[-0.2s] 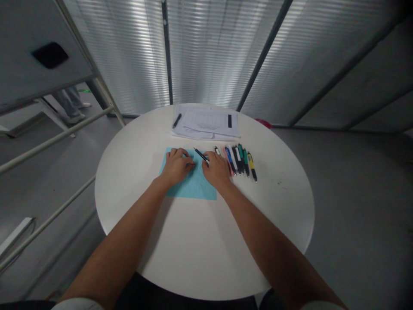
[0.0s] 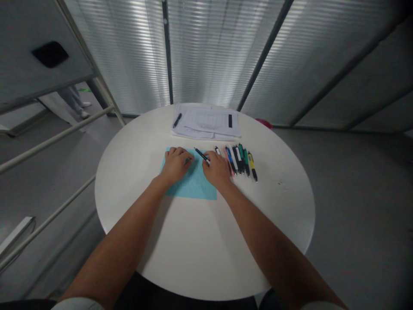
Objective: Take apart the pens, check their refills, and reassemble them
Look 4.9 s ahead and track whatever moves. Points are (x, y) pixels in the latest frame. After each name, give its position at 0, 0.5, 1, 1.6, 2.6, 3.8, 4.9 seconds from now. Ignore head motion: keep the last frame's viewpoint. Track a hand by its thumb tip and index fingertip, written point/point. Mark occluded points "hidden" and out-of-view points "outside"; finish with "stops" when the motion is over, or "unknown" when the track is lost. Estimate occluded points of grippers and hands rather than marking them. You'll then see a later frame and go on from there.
small pen spring: (188, 155) (183, 148) (188, 148) hidden hidden hidden hidden
small pen tip cone: (188, 161) (188, 161) (188, 161) (188, 161) (185, 158) (188, 151) (189, 152)
left hand: (191, 160)/(192, 160) (184, 149)/(184, 149) (186, 148)/(185, 148) (189, 151)/(187, 150) (188, 154)/(187, 148) (189, 150)/(188, 151) (190, 152)/(191, 150)
right hand: (205, 161)/(204, 156) (201, 158)/(199, 153) (202, 157)/(200, 153) (201, 159)/(198, 154) (201, 158)/(199, 153) (201, 159)/(198, 154) (199, 161)/(195, 156)

